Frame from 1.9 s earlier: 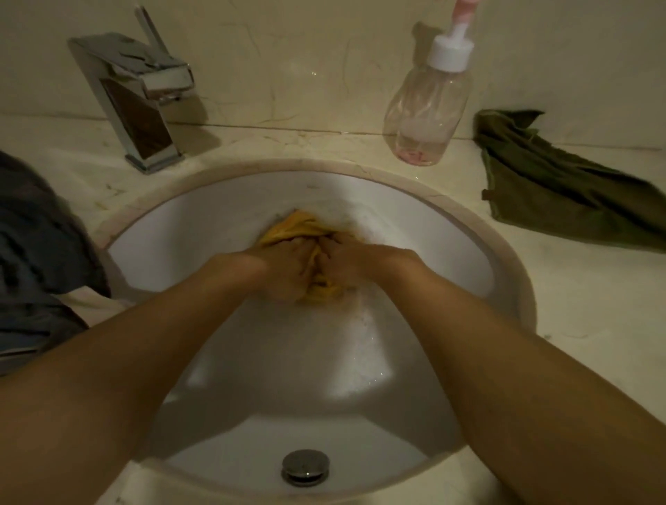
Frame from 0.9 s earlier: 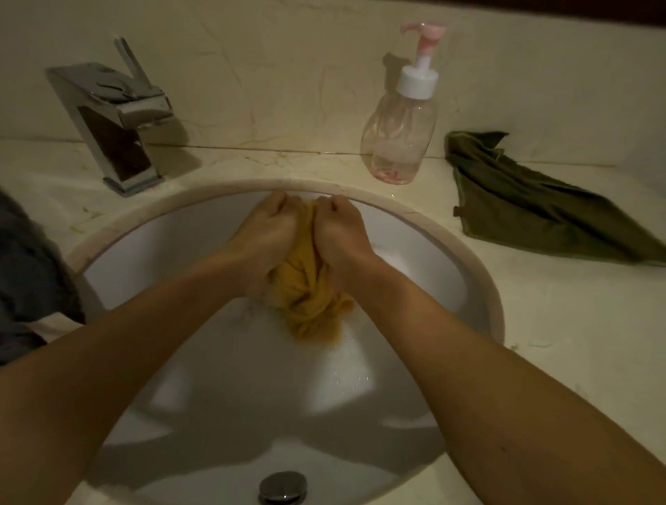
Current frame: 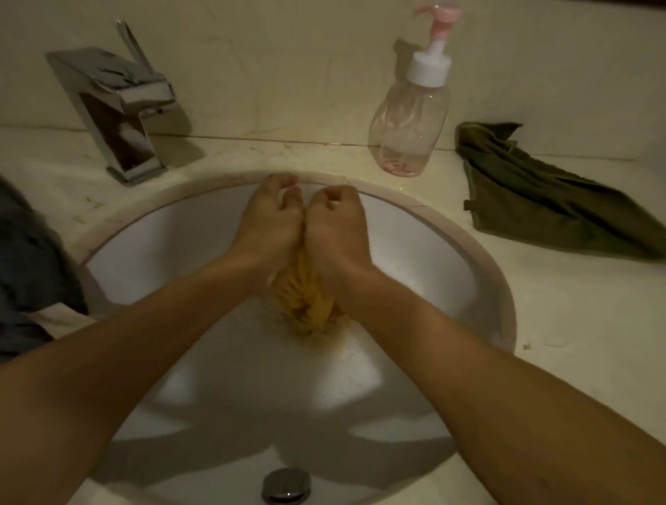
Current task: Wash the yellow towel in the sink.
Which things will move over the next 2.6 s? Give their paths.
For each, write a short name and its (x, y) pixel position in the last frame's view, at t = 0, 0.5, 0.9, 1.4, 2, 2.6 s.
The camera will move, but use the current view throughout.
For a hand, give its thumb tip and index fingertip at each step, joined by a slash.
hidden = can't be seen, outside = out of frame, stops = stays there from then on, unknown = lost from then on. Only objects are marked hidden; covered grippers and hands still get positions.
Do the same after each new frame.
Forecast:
yellow towel: (306, 289) (285, 291) (284, 290) (304, 279) (301, 274) (305, 280)
left hand: (296, 185)/(300, 174) (276, 181)/(275, 162) (263, 175)/(269, 161) (275, 229)/(262, 224) (280, 324)/(300, 291) (295, 246)/(272, 237)
right hand: (309, 196)/(303, 194) (280, 186)/(274, 174) (276, 186)/(271, 182) (318, 237)/(327, 235) (316, 291)/(312, 263) (317, 231)/(332, 246)

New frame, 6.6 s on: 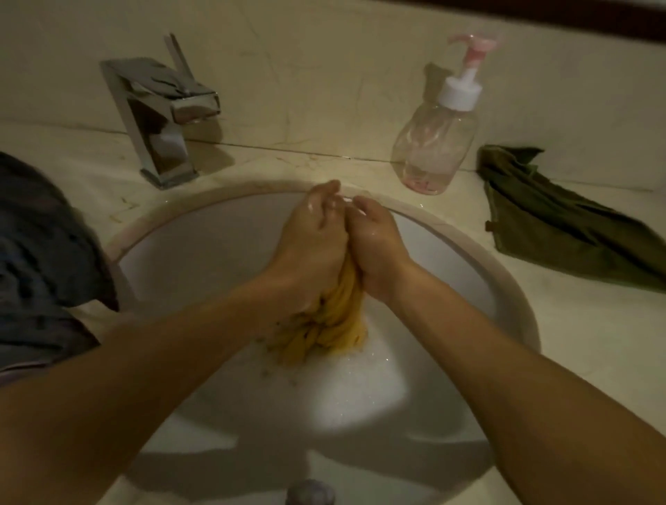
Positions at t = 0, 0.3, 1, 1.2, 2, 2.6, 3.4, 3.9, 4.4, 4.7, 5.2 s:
yellow towel: (331, 310) (307, 300) (310, 308) (316, 326) (310, 279) (294, 298) (305, 293) (304, 312) (320, 305) (315, 288) (316, 289)
right hand: (329, 203)/(328, 198) (295, 203)/(296, 192) (320, 282)/(323, 276) (315, 283)/(323, 302) (330, 212)/(322, 219) (307, 202)/(305, 205) (313, 201)/(309, 205) (331, 314)/(337, 285) (354, 264)/(355, 272) (340, 253)/(351, 240) (332, 268)/(352, 273)

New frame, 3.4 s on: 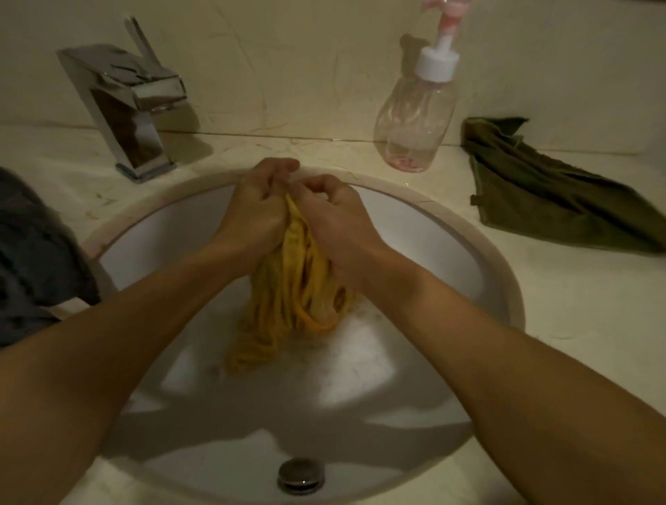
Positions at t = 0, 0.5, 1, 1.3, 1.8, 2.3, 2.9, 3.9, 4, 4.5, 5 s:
yellow towel: (291, 279) (293, 299) (308, 290) (304, 274) (305, 276) (313, 257) (296, 259) (263, 262) stops
left hand: (283, 170)/(297, 163) (306, 251)/(288, 249) (311, 293)/(305, 273) (287, 244)/(284, 214) (273, 289)/(276, 266) (291, 306)/(319, 247) (316, 279)/(306, 263) (291, 228)/(259, 199) (290, 223)/(258, 197) (295, 232)/(267, 206) (294, 230)/(271, 206)
right hand: (292, 185)/(289, 190) (321, 298)/(326, 270) (342, 248)/(342, 255) (326, 237)/(338, 224) (320, 253)/(341, 258) (326, 300)/(325, 267) (321, 252)/(311, 217) (295, 310)/(298, 283) (294, 290)/(304, 257) (312, 315)/(312, 282) (308, 315)/(315, 277)

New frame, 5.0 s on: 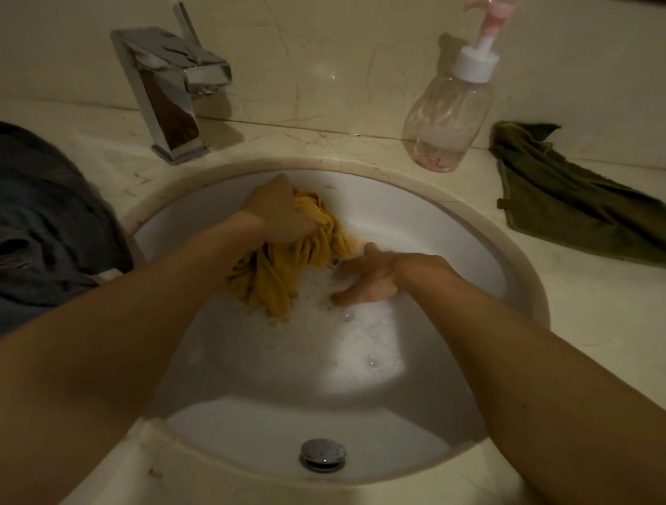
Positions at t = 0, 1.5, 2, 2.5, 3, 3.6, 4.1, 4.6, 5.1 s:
yellow towel: (289, 252) (304, 225) (328, 196) (365, 215) (343, 222) (344, 182) (352, 178) (363, 183) (363, 244)
left hand: (319, 221)/(297, 196) (331, 189)/(309, 152) (317, 136)/(312, 129) (317, 222)/(304, 173) (356, 255)/(352, 190) (328, 226)/(327, 169) (389, 249)/(394, 215) (377, 232)/(374, 198) (370, 244)/(355, 198)
right hand: (327, 305)/(334, 270) (316, 228)/(347, 194) (317, 233)/(318, 211) (351, 200)/(359, 193) (328, 228)/(332, 193) (354, 204)/(353, 167) (362, 162)/(348, 89) (389, 207)/(374, 130) (351, 246)/(338, 245)

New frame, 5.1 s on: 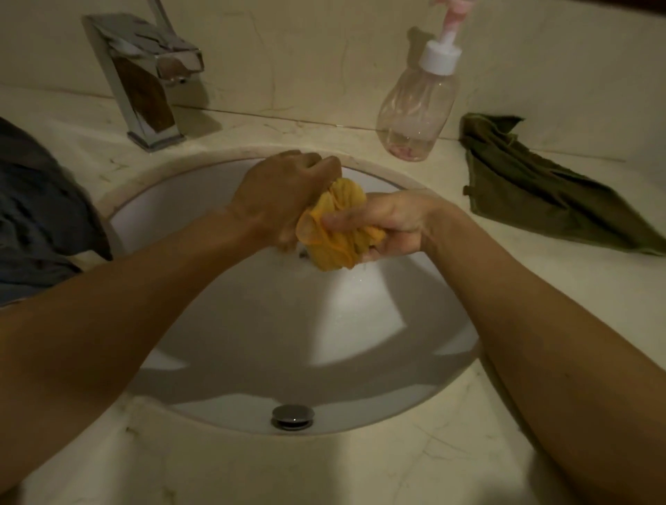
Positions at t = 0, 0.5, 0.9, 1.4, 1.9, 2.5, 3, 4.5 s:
yellow towel: (335, 227) (328, 208) (323, 193) (327, 199) (324, 218) (331, 205) (333, 221) (330, 221)
left hand: (342, 227)/(328, 184) (322, 249)/(323, 188) (316, 239)/(324, 166) (326, 232)/(334, 160) (303, 257)/(299, 220) (326, 221)/(304, 187) (329, 256)/(316, 241) (328, 267)/(343, 256)
right hand: (321, 227)/(312, 228) (326, 248)/(322, 212) (311, 235)/(325, 178) (324, 247)/(310, 228) (327, 251)/(325, 211) (338, 152)/(315, 190) (331, 178)/(333, 195) (320, 184)/(342, 180)

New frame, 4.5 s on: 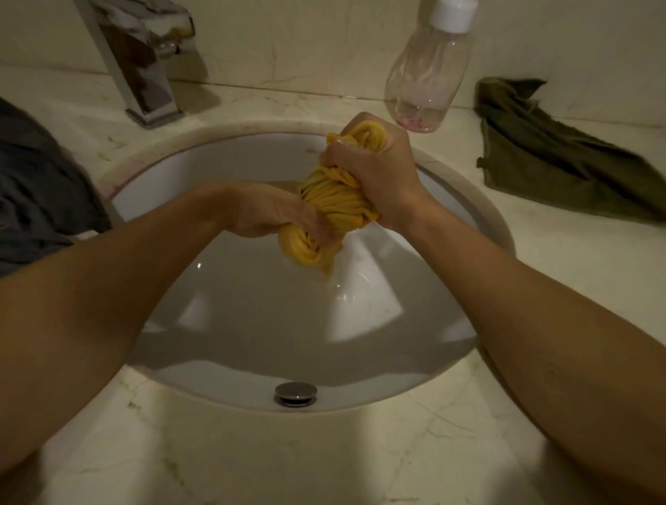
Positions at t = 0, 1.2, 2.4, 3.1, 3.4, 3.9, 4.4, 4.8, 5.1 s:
yellow towel: (333, 198) (336, 189) (345, 185) (345, 191) (343, 193) (342, 190) (350, 202) (335, 205) (312, 212)
left hand: (331, 245)/(349, 234) (339, 225)/(333, 220) (361, 222)/(339, 179) (345, 226)/(337, 223) (350, 214)/(333, 218) (337, 213)/(324, 207) (344, 221)/(328, 201) (329, 240)/(327, 193) (304, 263)/(296, 188)
right hand: (322, 159)/(346, 154) (334, 145)/(344, 162) (341, 146)/(363, 154) (336, 155)/(348, 152) (320, 157)/(340, 163) (321, 136)/(331, 150) (331, 160)/(347, 173) (321, 159)/(338, 182) (305, 151)/(340, 137)

